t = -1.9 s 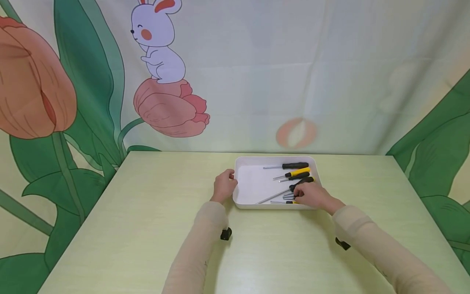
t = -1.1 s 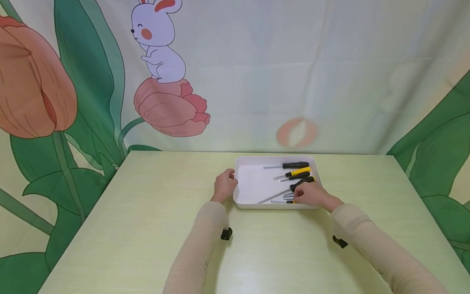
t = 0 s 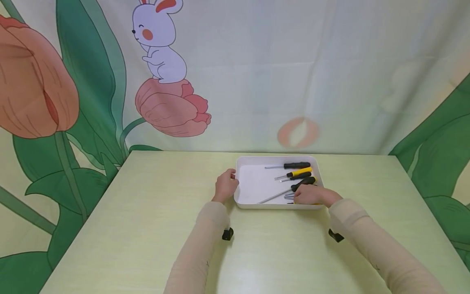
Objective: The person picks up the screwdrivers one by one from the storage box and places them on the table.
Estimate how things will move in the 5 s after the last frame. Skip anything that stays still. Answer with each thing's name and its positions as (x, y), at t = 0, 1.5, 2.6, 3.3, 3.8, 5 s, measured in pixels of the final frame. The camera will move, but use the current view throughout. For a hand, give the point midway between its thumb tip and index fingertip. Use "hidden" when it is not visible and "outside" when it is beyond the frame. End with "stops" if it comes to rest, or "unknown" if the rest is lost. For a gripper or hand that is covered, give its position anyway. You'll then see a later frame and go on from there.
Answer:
yellow-handled screwdriver: (296, 203) (298, 196) (290, 202) (280, 217) (271, 227) (266, 240)
right hand: (284, 196) (285, 190) (276, 195) (269, 208) (261, 218) (256, 229)

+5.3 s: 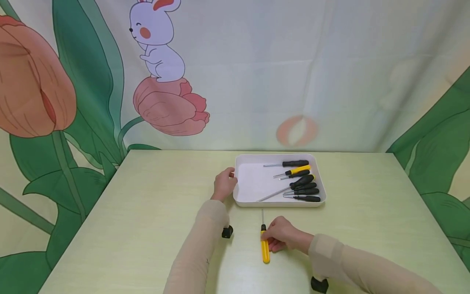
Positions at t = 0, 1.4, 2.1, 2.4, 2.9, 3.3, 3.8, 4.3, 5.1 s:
right hand: (255, 228) (254, 229) (259, 221) (263, 211) (268, 195) (271, 185) (276, 182) (279, 186) (283, 192)

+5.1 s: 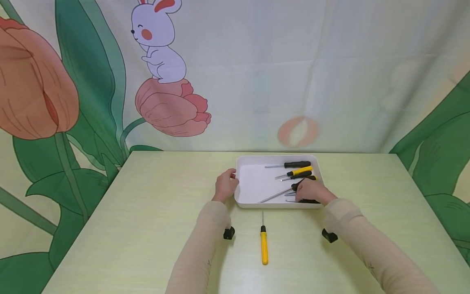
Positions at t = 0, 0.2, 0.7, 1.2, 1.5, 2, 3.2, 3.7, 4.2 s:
small black-handled screwdriver: (305, 201) (306, 201) (306, 201) (308, 201) (308, 201) (308, 201) (302, 192) (298, 195) (294, 202)
right hand: (285, 193) (286, 195) (287, 194) (289, 196) (290, 195) (290, 195) (284, 183) (281, 185) (278, 190)

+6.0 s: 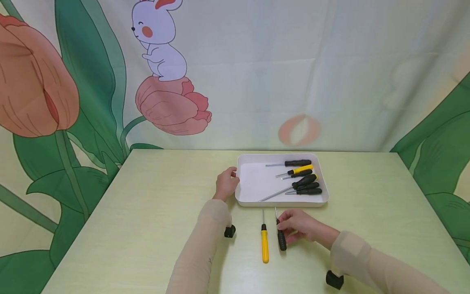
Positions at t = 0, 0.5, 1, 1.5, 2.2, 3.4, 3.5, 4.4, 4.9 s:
small black-handled screwdriver: (280, 232) (277, 236) (275, 239) stops
right hand: (268, 216) (265, 220) (264, 223) (263, 224) (263, 224) (269, 221) (269, 220) (278, 188) (282, 181)

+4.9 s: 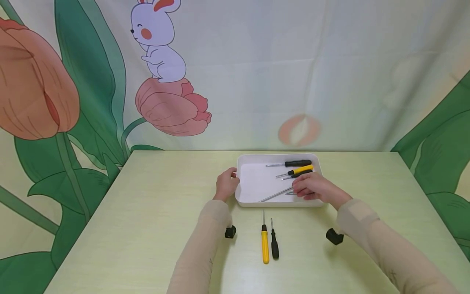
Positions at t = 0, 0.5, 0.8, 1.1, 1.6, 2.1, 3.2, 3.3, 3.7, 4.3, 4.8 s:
small black-handled screwdriver: (306, 192) (306, 192) (306, 192) (305, 192) (305, 193) (305, 193) (301, 184) (301, 183) (301, 181) (297, 180) (297, 184)
right hand: (282, 182) (284, 182) (287, 185) (290, 187) (290, 189) (290, 189) (287, 181) (287, 180) (286, 178) stops

